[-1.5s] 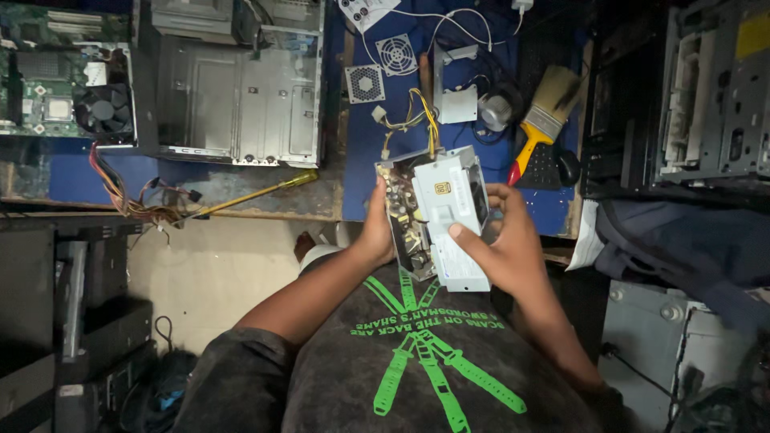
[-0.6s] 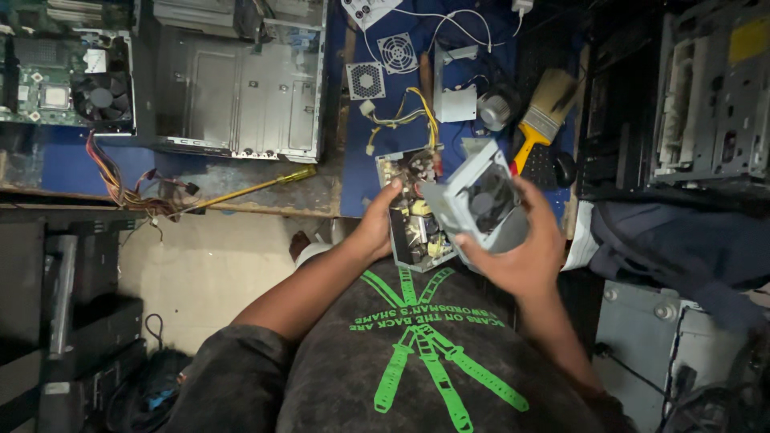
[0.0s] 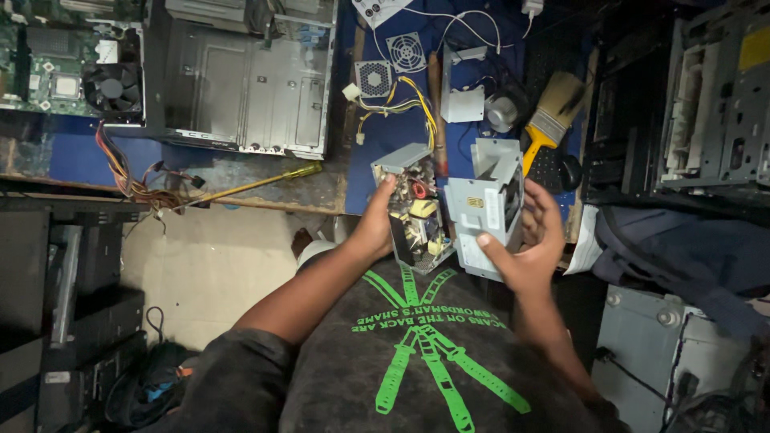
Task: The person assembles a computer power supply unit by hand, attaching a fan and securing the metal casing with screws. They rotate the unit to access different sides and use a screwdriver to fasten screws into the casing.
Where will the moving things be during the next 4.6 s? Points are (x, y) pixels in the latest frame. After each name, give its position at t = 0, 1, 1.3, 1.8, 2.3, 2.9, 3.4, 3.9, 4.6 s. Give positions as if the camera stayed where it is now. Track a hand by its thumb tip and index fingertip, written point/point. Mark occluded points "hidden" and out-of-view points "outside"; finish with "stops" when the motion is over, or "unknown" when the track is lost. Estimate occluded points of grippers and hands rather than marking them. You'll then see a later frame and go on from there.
open power supply base with circuit board and yellow wires: (415, 210) (407, 213) (402, 212) (397, 211) (395, 207) (406, 212) (404, 213) (409, 216) (411, 213)
gray metal power supply cover with label: (484, 214) (459, 214) (447, 212) (438, 214) (449, 215) (450, 223) (458, 212) (464, 204) (463, 219)
black square cooling fan: (513, 196) (460, 210) (451, 207) (441, 209) (458, 212) (458, 216) (457, 205) (467, 198) (459, 191)
left hand: (392, 176)/(425, 174) (392, 180)/(418, 181) (397, 186)/(418, 189) (397, 189)/(417, 191) (390, 197)/(404, 183) (394, 180)/(423, 184) (391, 179)/(417, 186) (393, 176)/(425, 191) (391, 179)/(427, 182)
right hand: (482, 233)/(527, 181) (439, 244)/(494, 188) (432, 245)/(468, 194) (428, 250)/(455, 204) (440, 249)/(455, 201) (446, 257)/(472, 192) (448, 243)/(487, 186) (453, 242)/(467, 214) (481, 226)/(483, 206)

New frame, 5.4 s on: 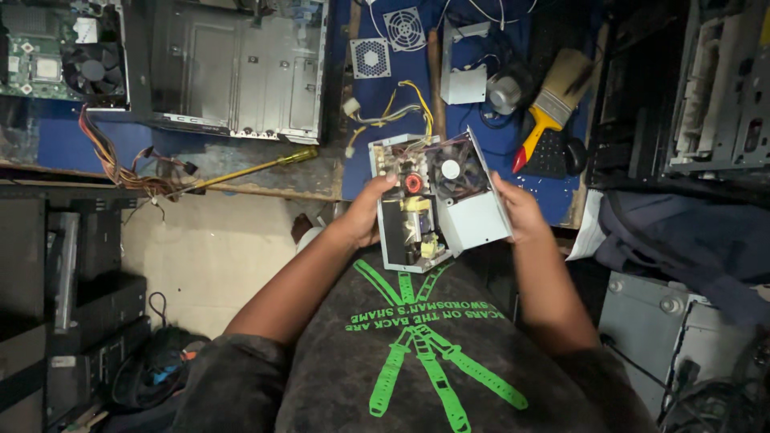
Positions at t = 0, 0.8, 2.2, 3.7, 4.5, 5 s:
open power supply base with circuit board and yellow wires: (408, 204) (410, 204) (382, 195) (320, 217) (354, 191) (353, 198)
gray metal power supply cover with label: (472, 198) (476, 196) (477, 199) (415, 125) (402, 111) (402, 111)
black square cooling fan: (454, 170) (460, 176) (446, 162) (376, 181) (408, 181) (404, 183)
left hand: (395, 173)/(422, 183) (389, 177)/(423, 185) (347, 166)/(408, 146) (274, 187)/(342, 161) (307, 128)/(374, 142) (307, 123)/(382, 145)
right hand: (494, 171)/(468, 173) (467, 211)/(479, 159) (456, 227)/(486, 169) (406, 119)/(410, 106) (410, 180)/(426, 143) (408, 187)/(418, 142)

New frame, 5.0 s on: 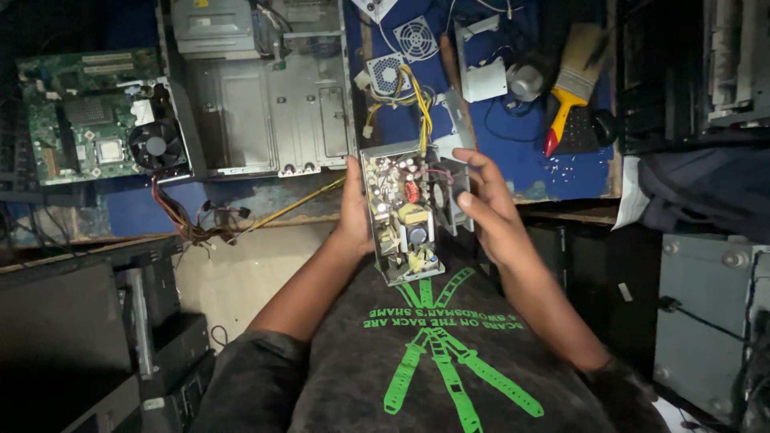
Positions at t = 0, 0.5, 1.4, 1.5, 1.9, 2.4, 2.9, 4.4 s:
open power supply base with circuit board and yellow wires: (402, 214) (407, 227) (407, 228) (406, 227) (409, 225) (408, 224) (407, 218) (436, 222)
black square cooling fan: (452, 192) (466, 212) (469, 209) (468, 207) (467, 202) (465, 205) (458, 207) (448, 201)
left hand: (347, 153)/(419, 159) (350, 163)/(420, 162) (354, 161)/(420, 162) (354, 159)/(426, 164) (356, 156)/(431, 161) (357, 159)/(426, 162) (351, 162)/(424, 164) (383, 187)/(428, 169)
right hand: (460, 197)/(458, 151) (487, 220)/(473, 160) (505, 214)/(474, 161) (503, 214)/(474, 161) (503, 204)/(472, 163) (497, 209)/(473, 161) (459, 225)/(499, 160) (432, 233)/(476, 151)

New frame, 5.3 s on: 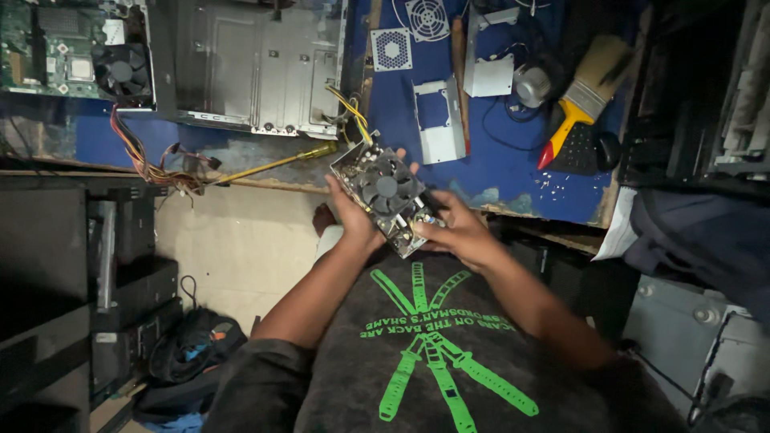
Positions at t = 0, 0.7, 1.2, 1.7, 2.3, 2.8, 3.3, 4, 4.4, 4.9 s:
open power supply base with circuit board and yellow wires: (385, 198) (424, 227) (409, 226) (357, 203) (327, 194) (299, 186) (306, 189) (340, 190) (375, 183) (398, 188)
gray metal power supply cover with label: (439, 121) (439, 121) (439, 121) (439, 121) (435, 126) (395, 143) (398, 150) (440, 157) (409, 181) (440, 184)
black square cooling fan: (386, 186) (416, 228) (399, 230) (349, 194) (317, 184) (290, 175) (297, 175) (347, 169) (382, 171) (407, 170)
left hand: (324, 173)/(387, 147) (377, 230)/(371, 199) (321, 252)/(371, 182) (308, 215)/(360, 153) (263, 196)/(327, 147) (233, 180)/(302, 143) (244, 179)/(310, 146) (313, 187)/(349, 158) (363, 176)/(395, 159) (386, 169)/(418, 161)
right hand: (419, 227)/(428, 196) (464, 221)/(452, 201) (460, 220)/(444, 199) (420, 214)/(410, 192) (458, 143)/(463, 128) (409, 178)/(412, 163) (391, 162)/(410, 140) (463, 168)/(442, 162) (423, 209)/(449, 158) (453, 209)/(470, 160)

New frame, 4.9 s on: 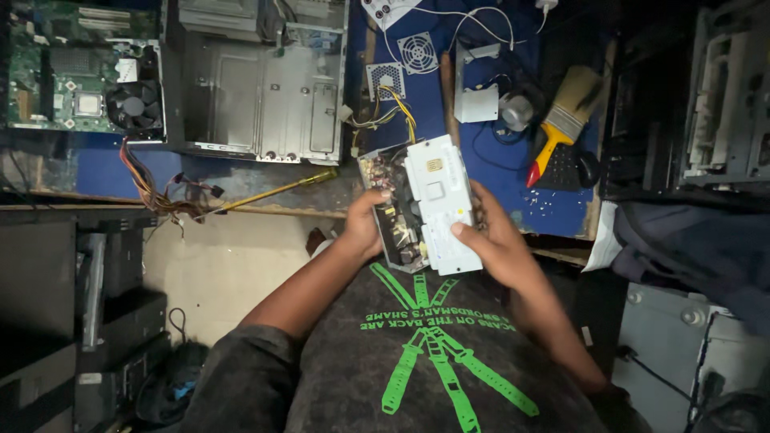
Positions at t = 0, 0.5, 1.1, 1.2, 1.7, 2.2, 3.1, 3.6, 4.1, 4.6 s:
gray metal power supply cover with label: (443, 204) (478, 200) (441, 213) (440, 214) (442, 214) (443, 213) (438, 212) (434, 219) stops
black square cooling fan: (405, 192) (421, 199) (453, 190) (458, 188) (460, 183) (460, 182) (456, 183) (440, 192) stops
left hand: (386, 192)/(415, 184) (380, 195)/(411, 186) (381, 192)/(413, 183) (381, 184)/(415, 181) (389, 180)/(427, 177) (398, 177)/(427, 172) (389, 172)/(421, 166) (391, 184)/(419, 183) (393, 190)/(419, 192) (395, 188)/(421, 192)
right hand: (454, 227)/(465, 181) (503, 215)/(478, 193) (452, 239)/(468, 188) (448, 237)/(464, 184) (453, 235)/(474, 183) (455, 231)/(471, 182) (446, 237)/(469, 179) (446, 235)/(470, 187) (439, 219)/(451, 193) (437, 214)/(452, 194)

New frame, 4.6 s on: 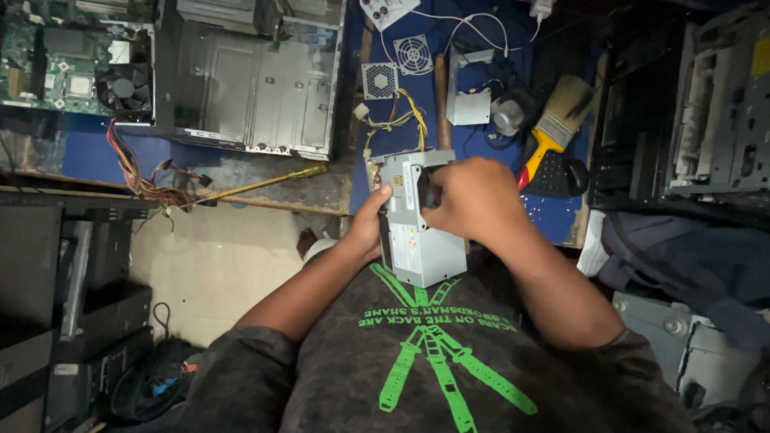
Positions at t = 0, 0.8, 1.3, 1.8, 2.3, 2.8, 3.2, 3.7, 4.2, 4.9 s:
open power supply base with circuit board and yellow wires: (385, 210) (385, 207) (384, 208) (383, 208) (381, 214) (372, 207) (365, 208) (344, 205) stops
gray metal power supply cover with label: (423, 218) (423, 213) (423, 213) (420, 211) (419, 213) (413, 212) (403, 220) (382, 218) stops
black square cooling fan: (431, 190) (432, 183) (430, 182) (429, 181) (425, 181) (416, 184) (404, 194) (374, 192) (366, 190) (378, 184)
left hand: (385, 187)/(411, 192) (388, 187)/(411, 190) (390, 189)/(411, 192) (390, 191)/(404, 185) (389, 196)/(408, 190) (375, 189)/(401, 190) (367, 190)/(395, 189) (345, 186)/(373, 188) (341, 185)/(369, 193) (345, 181)/(375, 186)
right hand: (423, 211)/(440, 193) (422, 209)/(442, 187) (423, 205)/(441, 185) (422, 204)/(436, 183) (410, 194)/(437, 180) (424, 197)/(427, 185) (398, 216)/(395, 196) (368, 197)/(372, 185) (365, 208)/(375, 184) (373, 206)/(386, 177)

